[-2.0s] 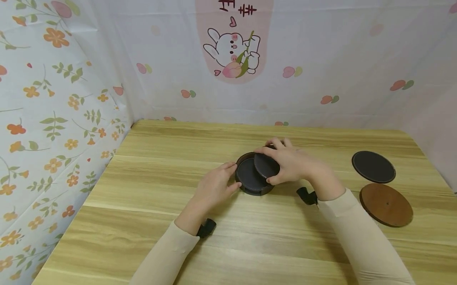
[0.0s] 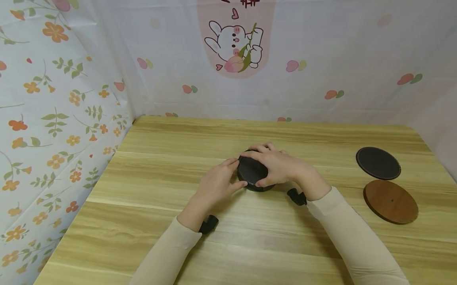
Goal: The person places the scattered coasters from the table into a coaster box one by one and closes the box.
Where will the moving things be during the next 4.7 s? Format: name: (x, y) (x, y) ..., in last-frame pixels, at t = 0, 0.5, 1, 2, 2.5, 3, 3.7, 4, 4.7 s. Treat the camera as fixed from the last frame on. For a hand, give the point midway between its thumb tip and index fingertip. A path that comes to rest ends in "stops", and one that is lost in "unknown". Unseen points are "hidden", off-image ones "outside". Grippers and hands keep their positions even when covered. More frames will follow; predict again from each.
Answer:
right hand: (251, 170) (258, 168) (273, 160) (333, 143) (357, 141) (366, 148) (367, 157) (367, 159) (368, 161)

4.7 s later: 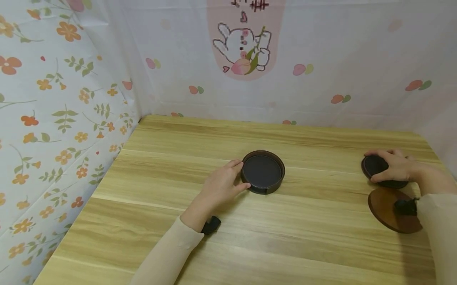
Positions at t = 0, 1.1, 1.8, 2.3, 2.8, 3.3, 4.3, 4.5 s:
black round coaster: (382, 170) (368, 164) (345, 164) (328, 165) (310, 165) (290, 165) (263, 167) (260, 168)
right hand: (373, 167) (361, 161) (339, 164) (323, 167) (306, 168) (286, 167) (260, 169) (257, 168)

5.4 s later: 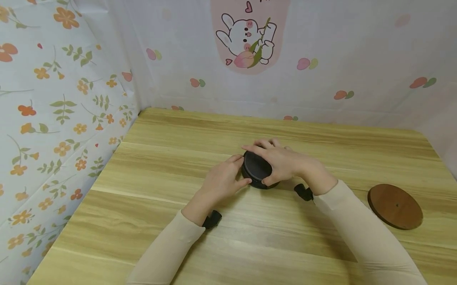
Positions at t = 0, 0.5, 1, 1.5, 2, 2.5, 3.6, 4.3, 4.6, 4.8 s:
brown round wooden lid: (395, 207) (395, 207) (395, 207) (395, 207) (395, 207) (395, 207) (395, 207) (395, 207) (386, 205) (384, 205)
right hand: (254, 165) (256, 164) (264, 162) (280, 162) (297, 164) (317, 166) (389, 176) (382, 190) (381, 192) (378, 194)

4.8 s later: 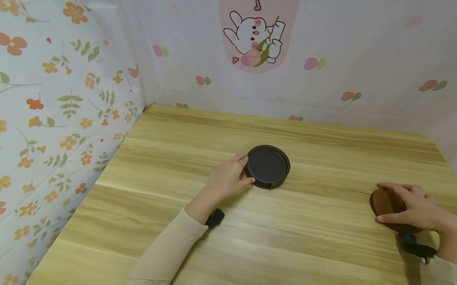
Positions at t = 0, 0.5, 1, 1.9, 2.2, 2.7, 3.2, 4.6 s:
brown round wooden lid: (395, 209) (395, 208) (395, 208) (392, 204) (391, 203) (380, 202) (367, 198) (306, 167)
right hand: (384, 198) (384, 199) (384, 199) (379, 195) (377, 193) (365, 193) (347, 191) (292, 169)

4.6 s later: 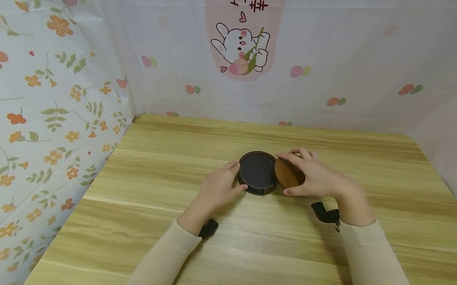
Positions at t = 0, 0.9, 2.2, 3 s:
brown round wooden lid: (292, 173) (265, 169) (255, 171) (255, 172)
right hand: (282, 174) (258, 171) (250, 171) (250, 173)

